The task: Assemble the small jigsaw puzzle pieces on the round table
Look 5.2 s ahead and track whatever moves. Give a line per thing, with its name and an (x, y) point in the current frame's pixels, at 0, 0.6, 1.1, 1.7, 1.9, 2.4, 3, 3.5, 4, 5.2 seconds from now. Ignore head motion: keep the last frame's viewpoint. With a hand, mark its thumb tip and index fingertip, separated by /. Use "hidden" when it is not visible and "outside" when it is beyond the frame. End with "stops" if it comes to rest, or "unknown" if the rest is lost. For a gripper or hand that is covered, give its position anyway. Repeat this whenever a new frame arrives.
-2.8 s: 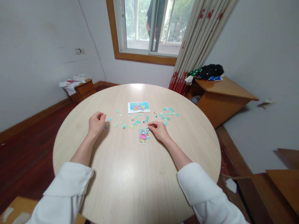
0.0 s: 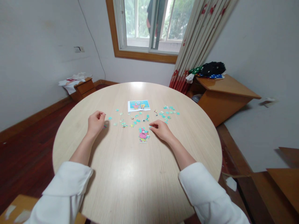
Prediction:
small turquoise puzzle piece: (150, 128) (151, 128) (152, 130) (159, 136) stops
left hand: (104, 114)/(105, 117) (105, 114)/(105, 117) (103, 114)/(104, 116) (103, 115)/(103, 117) (103, 116)/(104, 118) (105, 116)/(106, 119) (106, 115)/(107, 118) (94, 115)/(97, 114) (107, 122)/(106, 123) (107, 128)/(107, 127)
right hand: (151, 128)/(149, 126) (151, 129)/(150, 128) (152, 131)/(151, 130) (158, 136)/(159, 135) (158, 133)/(159, 135) (154, 133)/(156, 133) (155, 129)/(156, 132) stops

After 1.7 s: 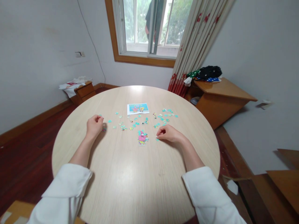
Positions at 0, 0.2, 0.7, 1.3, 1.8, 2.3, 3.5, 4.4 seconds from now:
turquoise and pink puzzle piece: (104, 129) (104, 129) hidden hidden hidden (105, 129) (106, 130) (136, 134)
left hand: (102, 118)/(103, 120) (103, 119)/(103, 121) (105, 119)/(106, 122) (106, 118)/(107, 121) (94, 119)/(96, 117) (106, 125)/(105, 126) (107, 131)/(107, 130) (138, 134)/(132, 135)
right hand: (157, 138)/(158, 138) (157, 136)/(158, 137) (153, 136)/(154, 136) (154, 132)/(155, 134) stops

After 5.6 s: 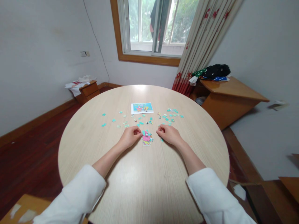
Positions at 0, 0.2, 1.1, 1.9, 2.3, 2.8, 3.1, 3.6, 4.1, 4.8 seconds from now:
left hand: (143, 134)/(141, 135) (143, 135)/(141, 135) (142, 135)/(140, 136) (142, 135)/(141, 137) (140, 132)/(139, 134) (134, 129)/(135, 130) (127, 124)/(128, 125) (121, 121)/(122, 121) (119, 120)/(121, 121) (107, 114)/(108, 114)

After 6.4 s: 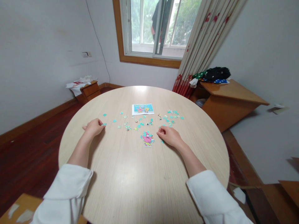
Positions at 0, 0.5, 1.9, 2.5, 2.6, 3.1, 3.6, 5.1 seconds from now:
plain turquoise puzzle piece: (104, 124) (103, 124) (104, 121) (111, 124) (111, 124) (111, 124) (111, 124) hidden
left hand: (104, 125)/(102, 126) (103, 126)/(101, 125) (105, 122)/(103, 126) (110, 123)/(108, 128) stops
right hand: (159, 133)/(160, 135) (159, 133)/(160, 135) (160, 130)/(161, 133) (177, 116)/(175, 116) (176, 115)/(175, 114) (173, 115)/(172, 115) stops

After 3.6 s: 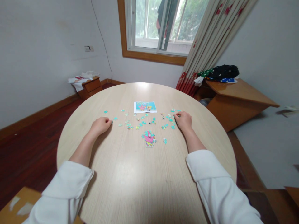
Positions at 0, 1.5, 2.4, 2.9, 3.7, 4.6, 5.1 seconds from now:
pale turquoise puzzle piece: hidden (173, 115) (173, 115) (172, 115) (173, 115) (168, 113) (152, 130)
right hand: (175, 115)/(174, 116) (174, 115)/(173, 116) (173, 116)/(173, 116) (173, 116)/(174, 117) (174, 115)/(174, 117) (166, 114)/(167, 114) (153, 132)/(152, 132)

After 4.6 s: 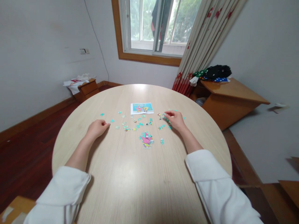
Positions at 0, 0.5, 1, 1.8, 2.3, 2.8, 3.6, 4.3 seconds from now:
pale turquoise puzzle piece: (164, 114) (149, 131) stops
right hand: (163, 115)/(164, 114) (150, 133)/(150, 133) stops

